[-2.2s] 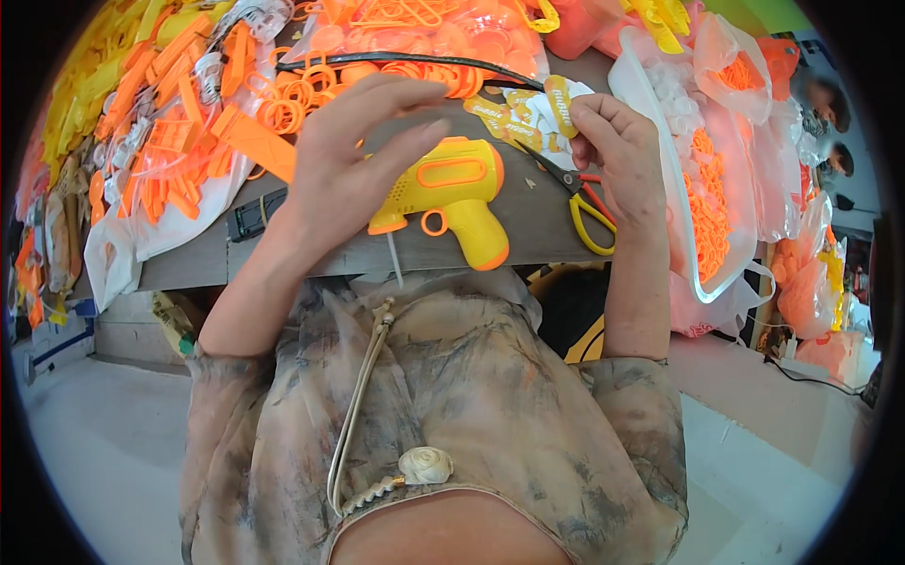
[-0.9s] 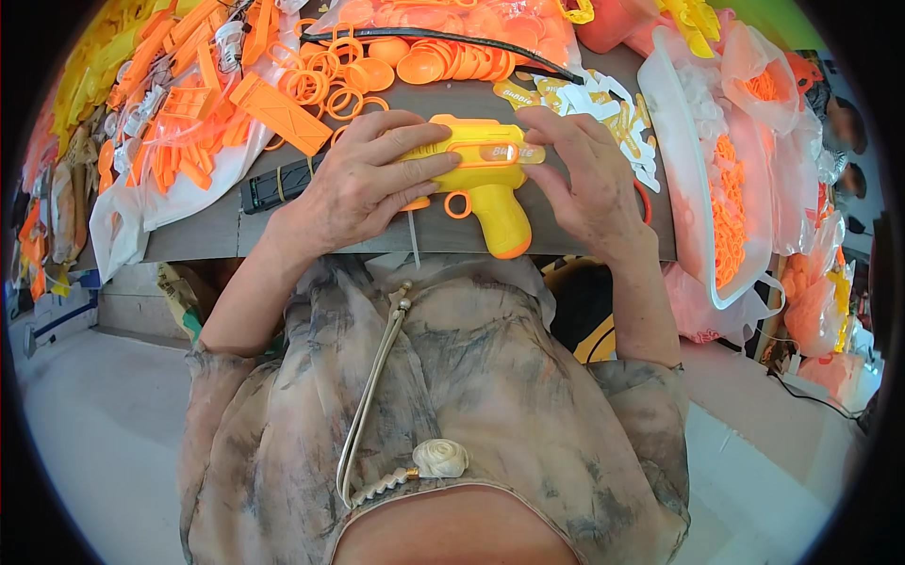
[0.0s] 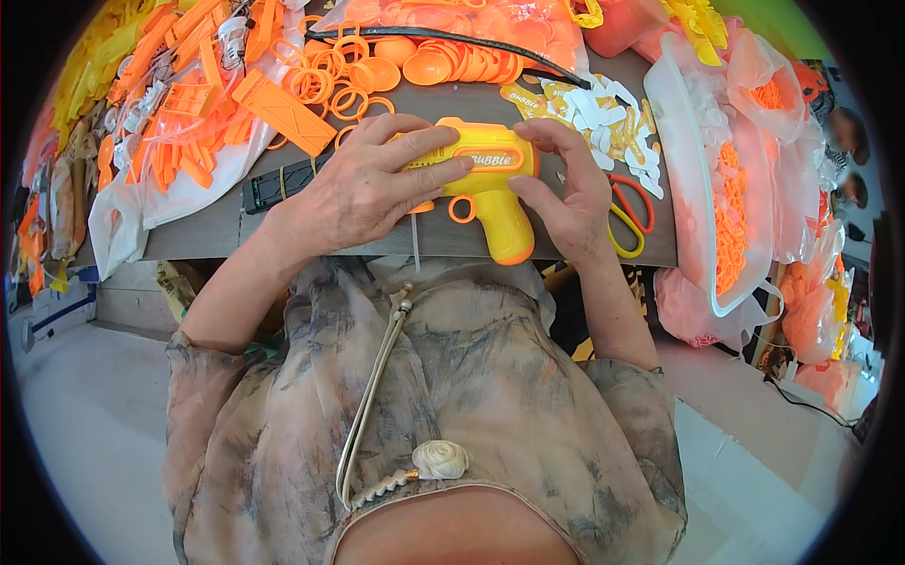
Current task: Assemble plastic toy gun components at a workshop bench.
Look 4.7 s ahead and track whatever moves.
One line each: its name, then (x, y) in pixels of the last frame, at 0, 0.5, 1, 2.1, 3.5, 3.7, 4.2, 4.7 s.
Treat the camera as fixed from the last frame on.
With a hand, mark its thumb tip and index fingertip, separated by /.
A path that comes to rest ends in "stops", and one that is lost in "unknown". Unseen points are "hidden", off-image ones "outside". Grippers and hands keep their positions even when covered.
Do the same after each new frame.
yellow and orange toy bubble gun: (477, 169) (475, 167) (475, 171) (469, 174) (333, 283) (243, 310) (261, 284) hidden
left hand: (423, 200)/(470, 162) (426, 201)/(467, 165) (425, 209)/(472, 167) (421, 216)/(467, 175) (345, 332)/(339, 239) (237, 344)/(234, 268) (239, 289)/(238, 273) (309, 209)/(307, 171)
right hand: (514, 178)/(527, 125) (507, 173)/(505, 145) (513, 166)/(505, 146) (509, 157)/(507, 139) (359, 304)/(319, 232) (305, 297)/(266, 229) (618, 19)/(625, 5) (696, 16)/(701, 23)

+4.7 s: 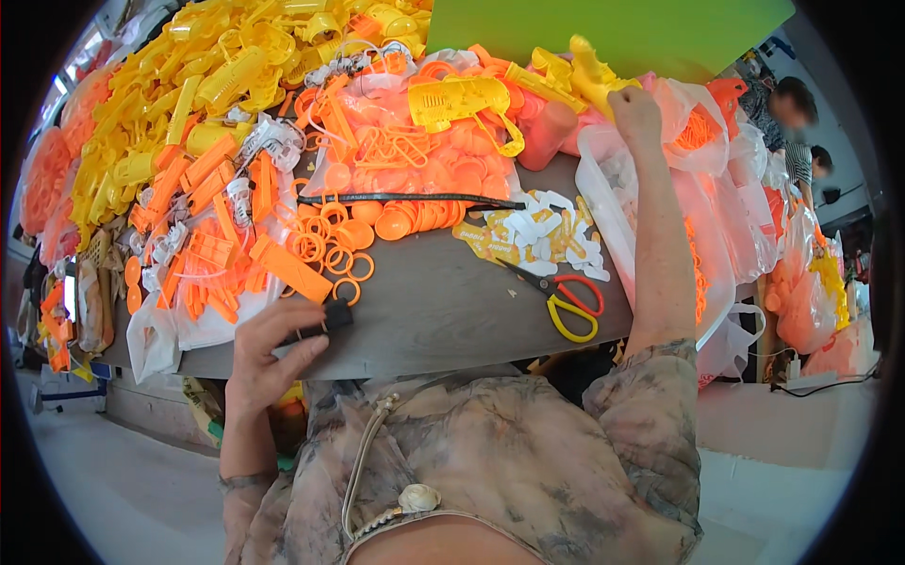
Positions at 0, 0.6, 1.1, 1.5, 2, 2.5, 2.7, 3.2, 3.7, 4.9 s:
yellow gun shell half: (594, 78) (420, 284) (417, 264) (405, 271) stops
orange battery holder: hidden hidden hidden (376, 39) (350, 40) (373, 143) (413, 175) (465, 194) (458, 199) (447, 202)
white pump motor with tube and wires: hidden hidden hidden (394, 63) (353, 86) (402, 165) (381, 164) (418, 184) (393, 187) (362, 166)
left hand: (324, 345)/(319, 317) (413, 350)/(413, 309) (402, 334)/(404, 298) (362, 302)/(355, 273) (305, 160)/(310, 151) (359, 145)/(359, 155) (360, 157)/(364, 173) (366, 177)/(366, 179) (340, 134)/(390, 176) (354, 174)/(368, 160)
right hand: (608, 98)/(615, 101) (449, 308)/(449, 296) (410, 58)/(417, 45) (400, 17)/(404, 17) (408, 0)/(398, 10) (398, 69)/(387, 76) (415, 96)/(405, 104) (430, 113)/(421, 113) (403, 99)/(385, 104) (417, 142)/(416, 127)

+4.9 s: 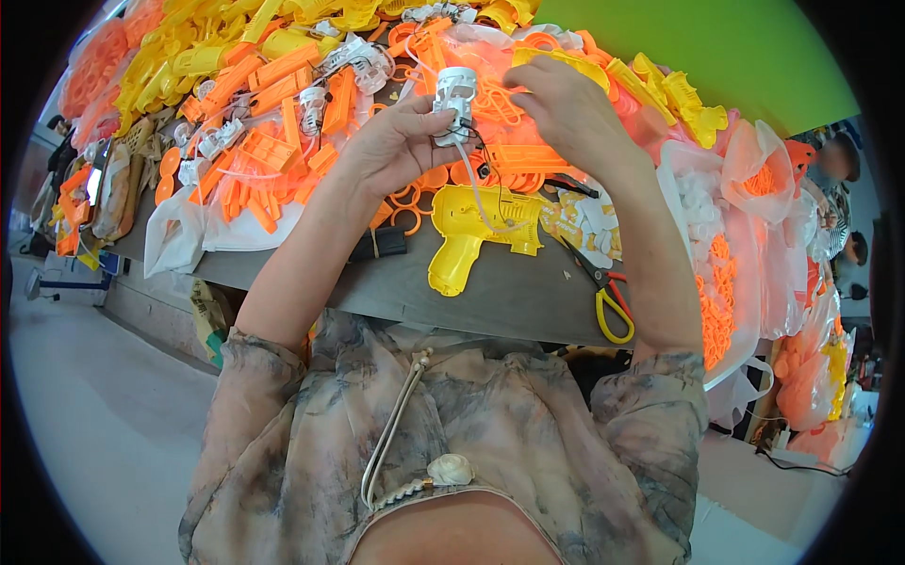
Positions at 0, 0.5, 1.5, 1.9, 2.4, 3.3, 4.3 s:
yellow gun shell half: (479, 219) (479, 219) (479, 219) (479, 219) (481, 238) (492, 239) (489, 244)
white pump motor with tube and wires: (454, 105) (443, 109) (467, 118) (505, 143) (485, 192) (495, 189) (502, 192)
left hand: (445, 110)/(460, 101) (439, 117)/(450, 102) (466, 131)/(470, 109) (502, 162)/(503, 130) (484, 219)/(478, 178) (492, 218)/(487, 185) (499, 219)/(494, 188)
right hand: (516, 97)/(518, 83) (467, 235)/(472, 214) (501, 186)/(487, 186) (509, 210)/(515, 200) (502, 231)/(503, 231) (508, 233)/(515, 241) (508, 231)/(516, 243)

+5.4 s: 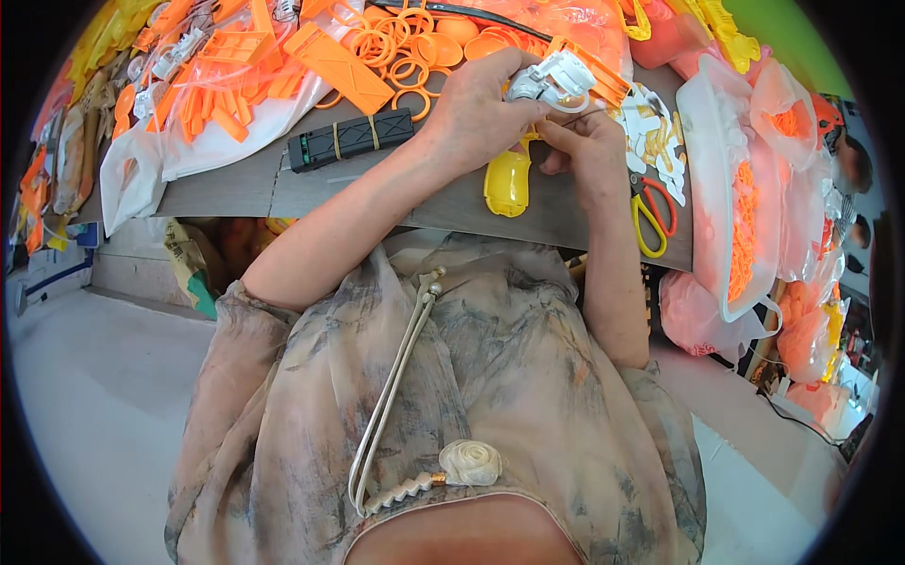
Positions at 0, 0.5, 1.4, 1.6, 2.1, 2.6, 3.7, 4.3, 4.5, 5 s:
yellow gun shell half: (520, 144) (531, 133) (534, 128) (531, 136) (529, 121) (529, 121) (529, 121) (529, 121) (529, 121) (524, 143)
orange battery holder: (594, 73) (594, 73) (594, 73) (594, 73) (594, 73) hidden (435, 35) (417, 113) (430, 144) (447, 179)
white pump motor with tube and wires: (553, 81) (542, 73) (538, 79) (541, 87) (570, 93) (556, 115) (559, 111) (561, 140) (564, 144) (548, 179)
left hand: (544, 109)/(538, 77) (540, 103)/(534, 68) (538, 108)/(533, 71) (532, 118)/(529, 67) (558, 294)/(596, 266) (575, 67)/(587, 53) (466, 66)/(464, 54) (408, 137)/(399, 91) (403, 171)/(398, 117) (442, 194)/(449, 137)
right hand: (543, 121)/(548, 115) (551, 148)/(575, 117) (587, 125)/(595, 94) (573, 88)/(576, 58) (606, 92)/(593, 61) (599, 121)/(590, 79) (598, 113)/(590, 74) (601, 146)/(597, 116) (601, 154)/(596, 125) (574, 203)/(579, 163)

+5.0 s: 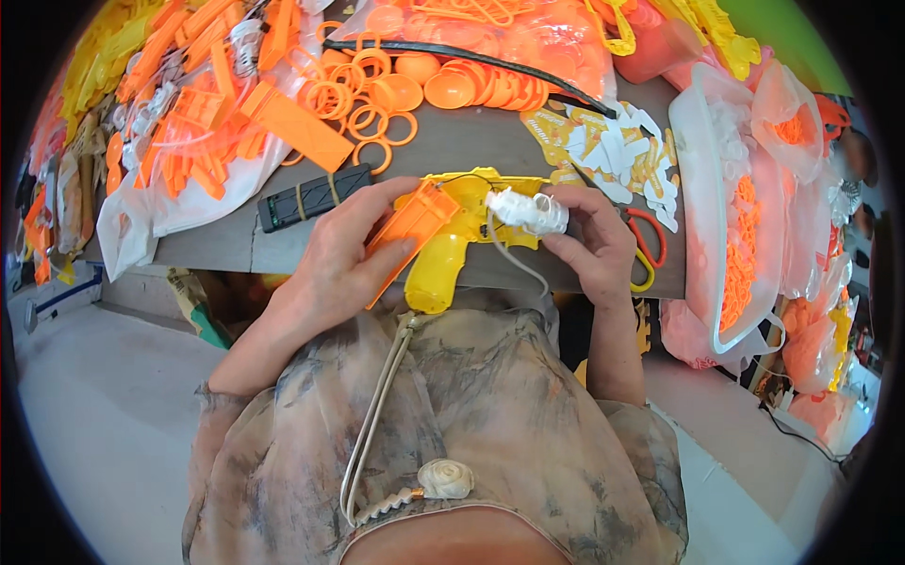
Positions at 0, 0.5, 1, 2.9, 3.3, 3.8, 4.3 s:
yellow gun shell half: (467, 212) (491, 221) (504, 231) (470, 207) (465, 203) (473, 230) (480, 236)
orange battery holder: (406, 237) (425, 245) (436, 253) (431, 249) (444, 244) (442, 246) (442, 252)
white pump motor with tube and wires: (527, 213) (522, 255) (517, 251) (516, 227) (516, 235) (509, 279) (506, 289)
left hand: (408, 245)/(413, 187) (414, 258)/(429, 202) (427, 264)/(438, 207) (428, 255)/(438, 190) (434, 262)/(486, 209) (426, 276)/(484, 252) (417, 281)/(486, 274)
right hand: (551, 242)/(555, 200) (550, 289)/(559, 255) (575, 287)/(583, 263) (545, 217)/(525, 195) (546, 245)/(525, 218) (543, 278)/(534, 255) (566, 277)/(561, 249)

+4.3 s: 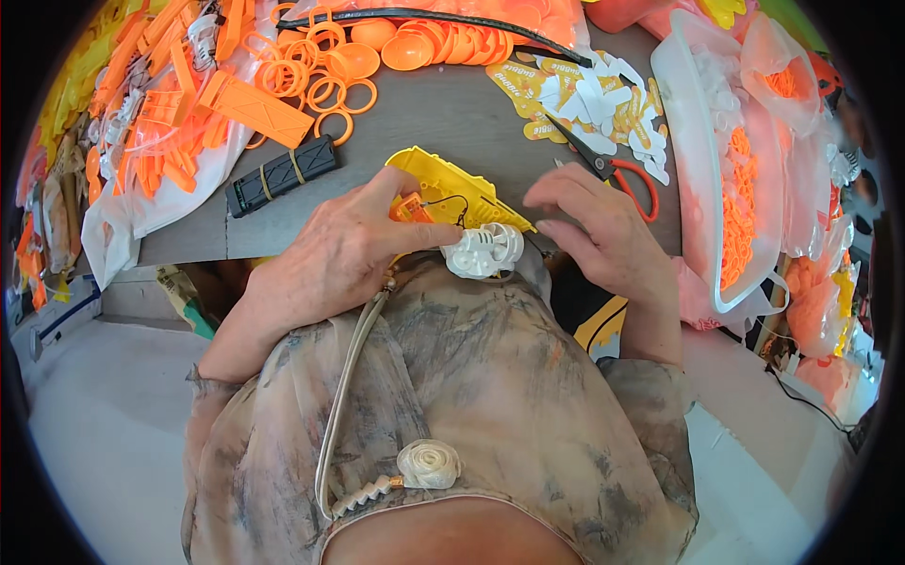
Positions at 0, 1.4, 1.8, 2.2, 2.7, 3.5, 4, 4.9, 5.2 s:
yellow gun shell half: (447, 195) (452, 191) (452, 191) (452, 191) (452, 191) (452, 191) (452, 191) (450, 171) (452, 134)
orange battery holder: (407, 216) (388, 231) (384, 226) (383, 232) (389, 222) (390, 240) (385, 251) (388, 230) (407, 215)
white pump motor with tube and wires: (482, 250) (482, 245) (482, 245) (482, 245) (482, 245) (482, 245) (482, 245) (481, 218) (503, 154)
left hand: (389, 250)/(459, 236) (417, 201)/(429, 156) (409, 194)/(422, 152) (410, 200)/(427, 157) (405, 202)/(425, 154) (419, 216)/(436, 145) (420, 221)/(441, 161) (410, 198)/(433, 139) (417, 176)/(413, 116)
right hand: (549, 234)/(540, 204) (478, 155)/(471, 135) (479, 149)/(467, 145) (485, 174)/(476, 167) (472, 203)/(472, 191) (463, 200)/(468, 196) (463, 208)/(488, 180) (501, 251)/(504, 196) (532, 172)/(506, 125)

